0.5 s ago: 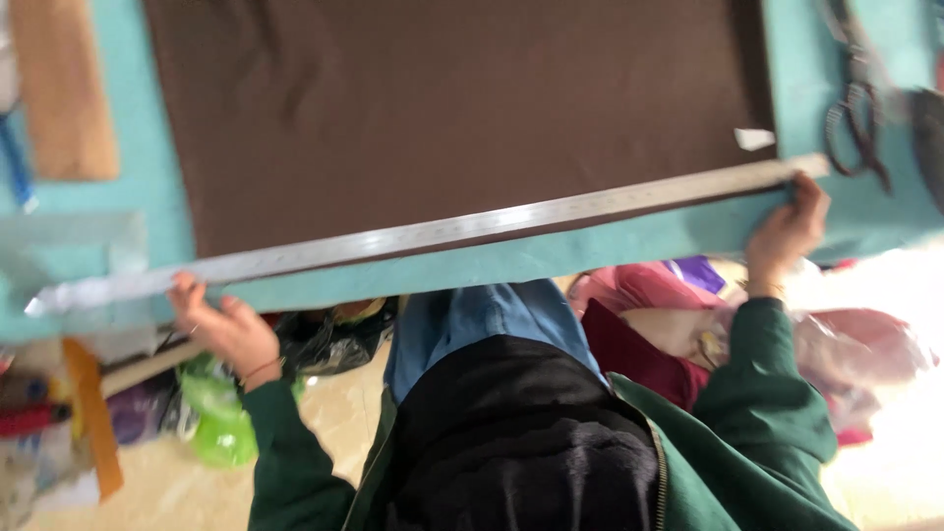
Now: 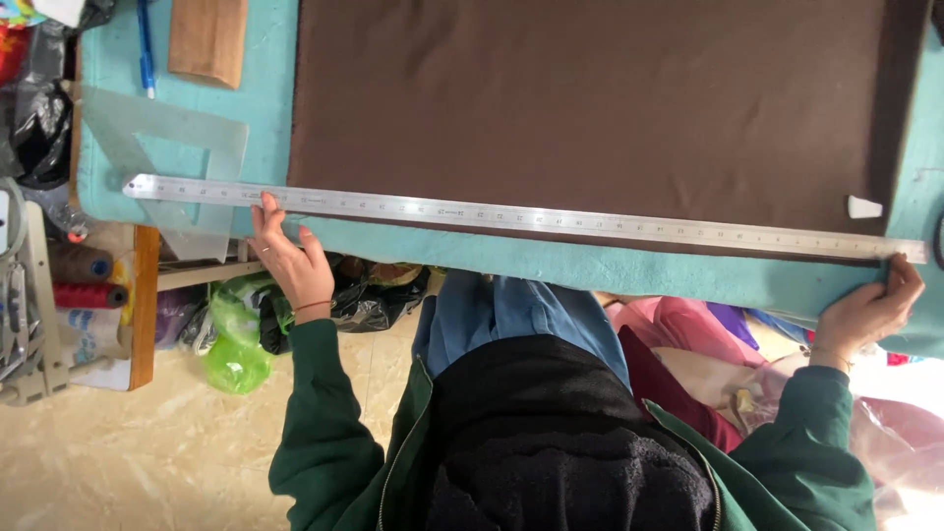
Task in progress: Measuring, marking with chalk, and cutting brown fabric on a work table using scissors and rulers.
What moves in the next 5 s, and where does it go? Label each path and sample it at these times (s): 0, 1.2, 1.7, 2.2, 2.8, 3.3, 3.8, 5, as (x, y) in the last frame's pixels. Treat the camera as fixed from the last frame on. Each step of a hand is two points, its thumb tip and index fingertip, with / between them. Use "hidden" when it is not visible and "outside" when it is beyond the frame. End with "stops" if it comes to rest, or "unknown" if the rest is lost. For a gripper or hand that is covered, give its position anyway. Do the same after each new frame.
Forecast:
long steel ruler: (528, 218) (497, 216) (496, 217) (492, 217) (496, 218) (483, 218) (484, 217) (519, 221)
white tailor's chalk: (864, 208) (864, 208) (864, 208) (864, 208) (864, 208) (864, 208) (866, 219) (838, 276)
left hand: (297, 230)/(289, 217) (306, 236)/(300, 225) (307, 237)/(300, 225) (298, 236)/(304, 210) (326, 215)/(326, 214) (323, 216)/(332, 215) (330, 215)/(333, 212) (353, 226)/(342, 213)
right hand: (882, 294)/(897, 258) (891, 292)/(907, 261) (892, 291)/(908, 261) (891, 292)/(905, 262) (904, 284)/(908, 259) (881, 235)/(887, 220) (859, 214)/(875, 225) (843, 270)/(848, 256)

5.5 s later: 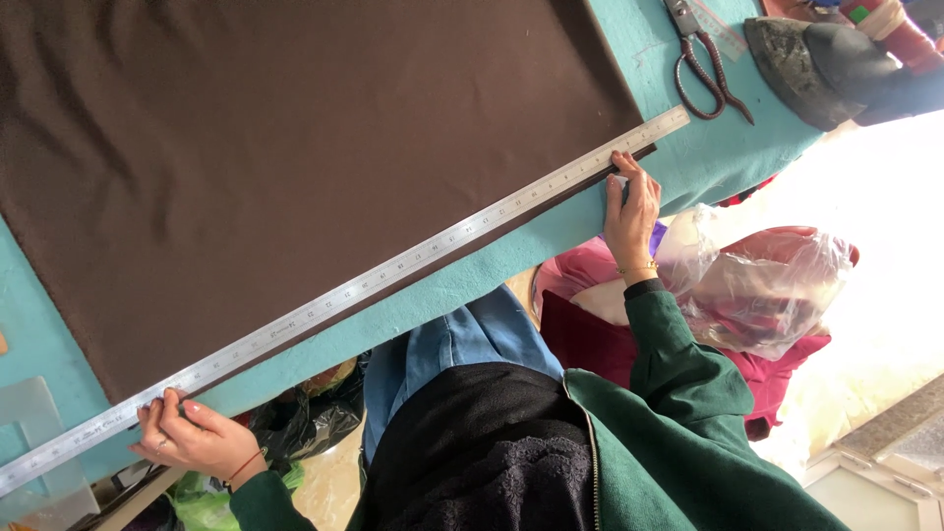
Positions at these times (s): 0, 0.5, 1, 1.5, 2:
long steel ruler: (333, 302) (322, 305) (361, 285) (351, 292) (315, 317)
white tailor's chalk: (618, 181) (592, 185) (248, 371) hidden hidden
left hand: (187, 403)/(176, 393) (159, 394)/(157, 401) (191, 377)/(132, 398) (149, 372)/(144, 374) (111, 393)/(123, 395)
right hand: (615, 176)/(613, 164) (574, 171)/(579, 173) (254, 379)/(251, 367) (162, 407)/(166, 412) (165, 412)/(172, 415)

